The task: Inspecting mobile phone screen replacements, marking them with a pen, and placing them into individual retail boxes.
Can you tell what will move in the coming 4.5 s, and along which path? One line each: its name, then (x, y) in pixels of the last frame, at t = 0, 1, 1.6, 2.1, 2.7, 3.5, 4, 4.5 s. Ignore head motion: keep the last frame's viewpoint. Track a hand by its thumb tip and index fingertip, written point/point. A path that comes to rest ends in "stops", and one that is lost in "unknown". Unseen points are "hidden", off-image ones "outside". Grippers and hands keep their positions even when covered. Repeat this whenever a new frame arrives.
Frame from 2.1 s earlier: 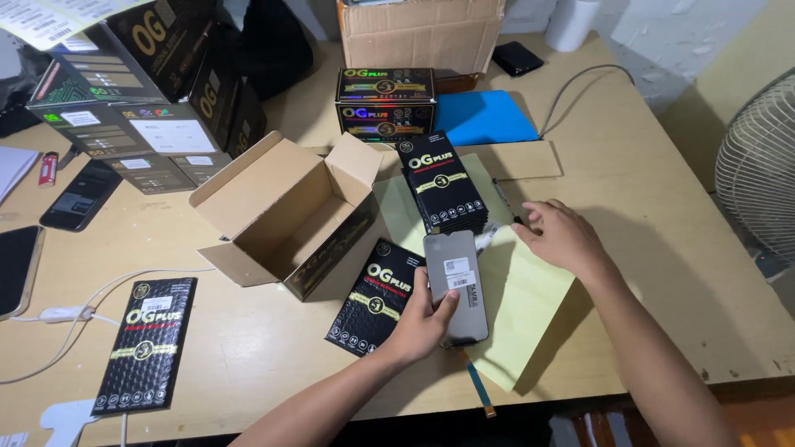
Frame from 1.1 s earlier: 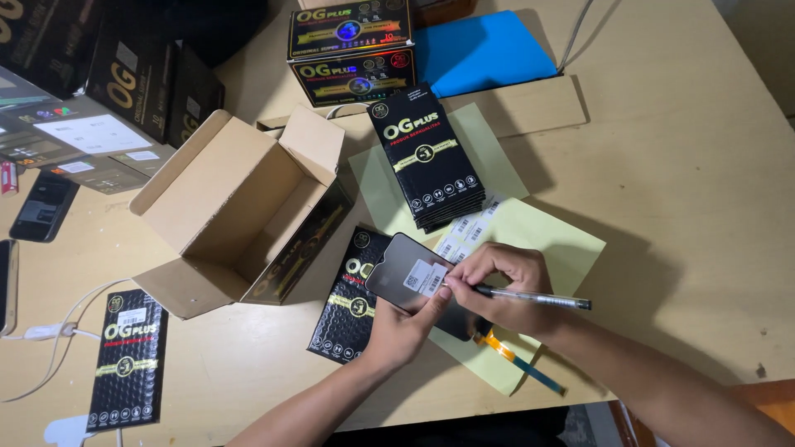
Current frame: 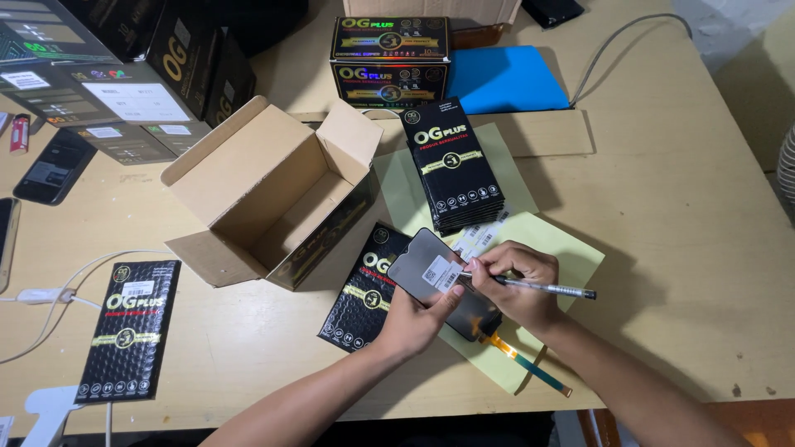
phone screen with flex cable: (442, 283) (441, 283) (449, 287) (439, 270) (468, 278) (439, 321) (495, 261) (506, 219)
pen with black grip: (532, 284) (525, 287) (549, 237) hidden hidden hidden (429, 340) (429, 340)
black OG Plus bubble sleeve: (366, 291) (366, 291) (366, 291) (366, 291) (376, 289) (346, 284) (356, 283) (383, 285)
yellow barcode label sheet: (522, 292) (522, 292) (522, 292) (506, 300) (486, 299) stops
left hand: (471, 285)/(452, 265) (467, 282)/(453, 266) (461, 290)/(460, 267) (451, 272)/(443, 247) (411, 261)/(366, 233) (389, 255)/(343, 207) (415, 281)/(366, 203) (442, 299)/(410, 215)
right hand: (468, 259)/(489, 277) (468, 257)/(489, 280) (510, 232)/(526, 254) (480, 255)/(498, 243) (497, 246)/(487, 212) (462, 292)/(445, 256) (524, 232)/(516, 198) (533, 226)/(553, 187)

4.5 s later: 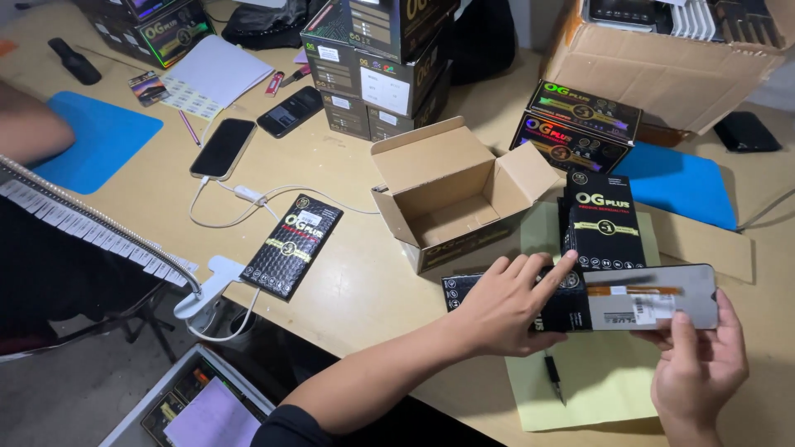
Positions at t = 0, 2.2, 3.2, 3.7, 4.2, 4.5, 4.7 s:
black OG Plus bubble sleeve: (515, 302) (386, 229) hidden hidden hidden hidden hidden
black OG Plus bubble sleeve: (604, 223) hidden (664, 224) (598, 289) (610, 304) (616, 311) (622, 296)
left hand: (566, 338)/(572, 253) (428, 199)/(440, 185) (473, 248)/(467, 231) (586, 353)/(547, 227) (548, 329)/(610, 296) (548, 333)/(609, 286) (548, 320)/(571, 255)
right hand: (678, 316)/(714, 290) (565, 259)/(564, 245) (663, 245)/(687, 234) (552, 343)/(567, 329) (637, 327)/(620, 322) (616, 331)/(604, 325) (715, 298)/(691, 303)

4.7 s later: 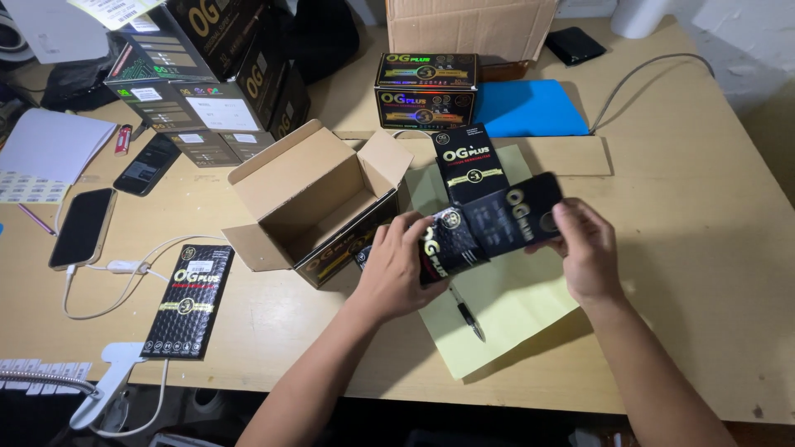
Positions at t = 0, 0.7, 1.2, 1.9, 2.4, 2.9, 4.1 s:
phone screen with flex cable: (507, 219) (446, 220) (455, 227) (433, 199) (440, 216) (441, 223) (436, 217)
black OG Plus bubble sleeve: (425, 251) (364, 275) stops
clear printed protective film: (512, 217) (446, 220) (455, 227) (448, 257) (446, 280) (441, 287) (442, 259)
left hand: (443, 280)/(432, 216) (400, 225)/(408, 206) (430, 255)/(430, 234) (407, 243)/(402, 216) (404, 269)/(401, 238) (408, 262)/(404, 233) (415, 262)/(421, 226)
right hand: (559, 209)/(545, 220) (495, 242)/(489, 241) (520, 227)/(529, 232) (512, 264)/(517, 263) (521, 267)/(532, 269) (513, 285)/(526, 284) (513, 261)/(522, 260)

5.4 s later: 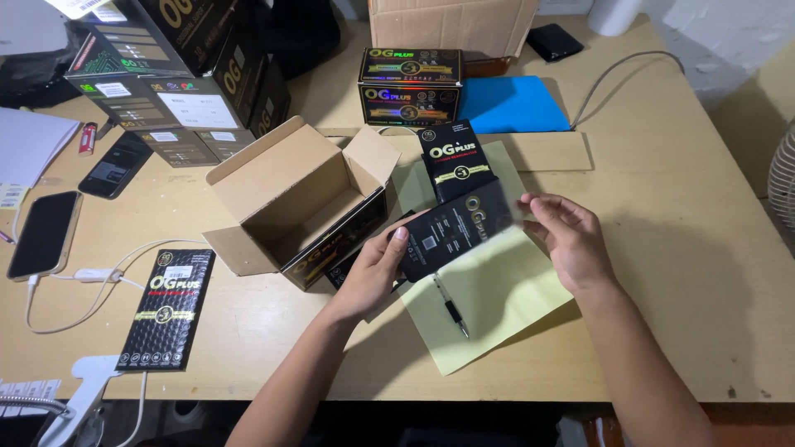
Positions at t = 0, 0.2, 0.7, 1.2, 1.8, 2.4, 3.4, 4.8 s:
phone screen with flex cable: (453, 228) (442, 220) (441, 226) (452, 226) (485, 270) (465, 225) (460, 219) (500, 182)
clear printed protective film: (457, 227) (442, 220) (441, 226) (452, 226) hidden hidden hidden hidden
left hand: (401, 231)/(424, 215) (395, 222)/(418, 203) (404, 232)/(426, 202) (394, 225)/(420, 209) (459, 278)/(466, 298) (460, 289)/(464, 256) (446, 274)/(452, 289) (461, 314)/(465, 293)
right hand: (538, 202)/(532, 208) (530, 208)/(534, 206) (460, 262)/(449, 232) (516, 234)/(510, 192) (503, 250)/(505, 255) (479, 271)/(474, 266) (480, 256)/(468, 244) (509, 228)/(501, 213)

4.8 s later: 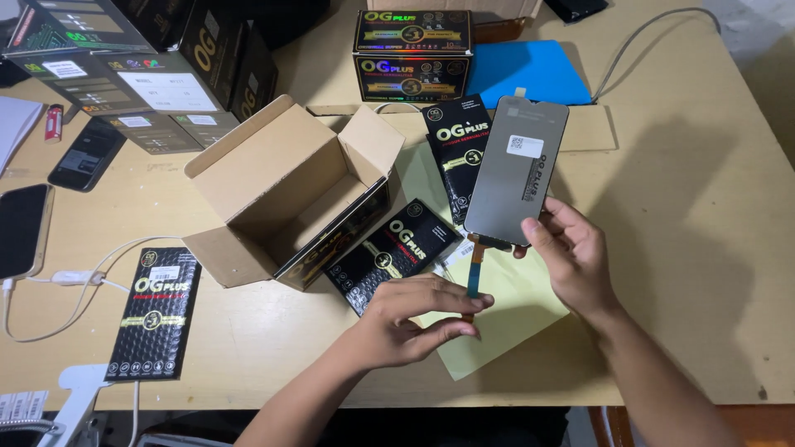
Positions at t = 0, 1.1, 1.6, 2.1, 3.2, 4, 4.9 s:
phone screen with flex cable: (517, 171) (443, 255) (460, 217) (400, 225) (385, 223) (415, 234) (463, 265)
left hand: (476, 335)/(481, 311) (461, 294)/(472, 306) (439, 304)/(441, 255) (371, 216)/(395, 222) (355, 217)/(380, 223) (388, 224)/(408, 237) (442, 262)/(459, 255)
right hand: (527, 225)/(517, 206) (482, 276)/(453, 277) (494, 274)/(473, 252) (473, 262)/(463, 248) (448, 255)/(455, 239) (482, 258)/(487, 256) (477, 263)/(484, 268)

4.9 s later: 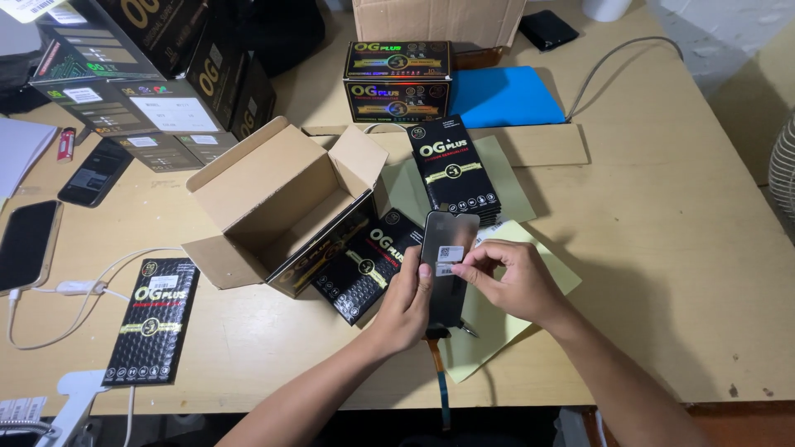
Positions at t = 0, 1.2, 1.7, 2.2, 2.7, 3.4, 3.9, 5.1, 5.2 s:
phone screen with flex cable: (445, 269) (398, 254) (408, 248) (435, 266) (432, 265) (432, 264) (432, 263) (388, 242) (381, 239)
pen with black grip: (466, 329) (452, 315) (523, 249) (521, 269) (511, 270) (514, 272) (517, 272) (501, 239) (476, 243)
small white barcode sticker: (447, 268) (402, 251) (412, 241) (439, 258) (438, 258) (438, 258) (438, 257) (389, 236) (381, 231)
left hand: (424, 266)/(441, 260) (421, 253)/(392, 235) (407, 239)/(400, 230) (441, 265)/(432, 248) (438, 264)/(429, 248) (438, 265)/(428, 245) (439, 269)/(427, 250) (390, 231)/(376, 216) (380, 224)/(371, 210)
right hand: (456, 266)/(463, 271) (449, 321)/(445, 308) (490, 258)/(493, 256) (458, 254)/(480, 265) (458, 246)/(476, 265) (462, 244)/(479, 265) (465, 243)/(483, 264) (472, 246)/(486, 246) (465, 269)/(472, 256)

